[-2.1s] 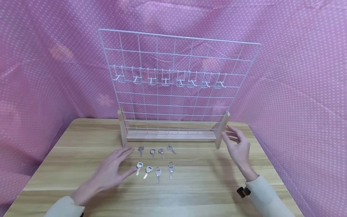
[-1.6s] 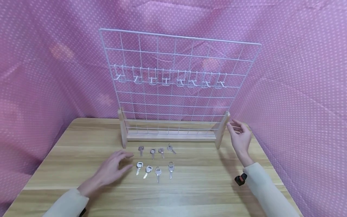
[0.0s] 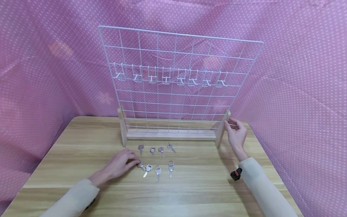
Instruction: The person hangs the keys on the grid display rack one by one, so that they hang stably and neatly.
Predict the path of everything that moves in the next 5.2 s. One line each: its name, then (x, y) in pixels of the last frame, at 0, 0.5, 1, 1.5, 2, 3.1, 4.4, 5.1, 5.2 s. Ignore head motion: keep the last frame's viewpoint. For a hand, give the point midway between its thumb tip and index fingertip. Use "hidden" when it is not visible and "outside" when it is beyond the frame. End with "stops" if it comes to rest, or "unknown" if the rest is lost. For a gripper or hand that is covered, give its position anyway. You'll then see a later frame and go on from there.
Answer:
silver key with ring: (142, 166) (138, 151) (128, 117) (115, 88) (115, 86) (119, 86) stops
left hand: (137, 162) (135, 146) (124, 112) (111, 80) (111, 78) (134, 144) (138, 149) (137, 143) (137, 140)

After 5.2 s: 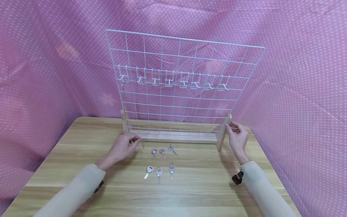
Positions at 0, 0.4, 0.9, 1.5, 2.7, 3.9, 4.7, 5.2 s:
small dark metal key with ring: (143, 143) (142, 128) (136, 103) (138, 89) stops
left hand: (139, 141) (137, 123) (132, 98) (133, 83) (135, 83) (145, 155) (148, 169) (148, 170)

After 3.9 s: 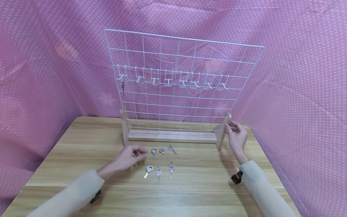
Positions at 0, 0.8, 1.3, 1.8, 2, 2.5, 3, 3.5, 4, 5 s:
large round-headed silver key with ring: (149, 171) (149, 171) (149, 171) (150, 170) (150, 171) (153, 170) (152, 166) (150, 151) (149, 126) (152, 91)
left hand: (144, 155) (147, 169) (148, 170) (148, 169) (149, 169) (149, 167) (147, 163) (145, 147) (144, 122) (148, 86)

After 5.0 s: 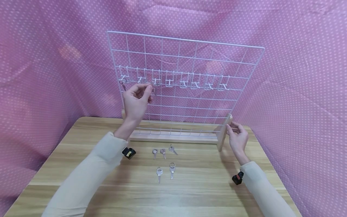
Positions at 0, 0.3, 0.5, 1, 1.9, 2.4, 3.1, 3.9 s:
small silver key with ring: (155, 153) (155, 153) (155, 153) (155, 153) (155, 153) (155, 153) (154, 154) (153, 138)
left hand: (149, 87) (150, 87) (149, 91) (151, 126) (153, 153) (154, 152) (151, 150) (151, 136)

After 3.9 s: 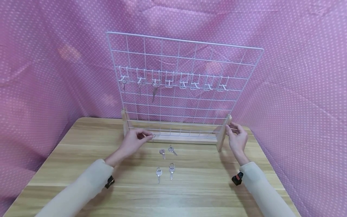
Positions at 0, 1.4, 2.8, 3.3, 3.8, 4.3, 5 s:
small silver key with ring: (153, 139) (168, 93) stops
left hand: (150, 137) (165, 88) (158, 119) (149, 153) (154, 170) (157, 170) (157, 171)

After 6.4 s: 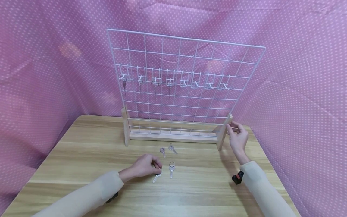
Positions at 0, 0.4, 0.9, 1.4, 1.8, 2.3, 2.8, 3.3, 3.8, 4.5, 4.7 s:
large silver key with ring: (157, 176) (157, 176) (160, 170) (166, 128) (179, 108) (185, 94) (185, 95) stops
left hand: (159, 170) (159, 171) (159, 162) (164, 123) (176, 100) (183, 87) (183, 86) (182, 87) (169, 111) (159, 146) (159, 151)

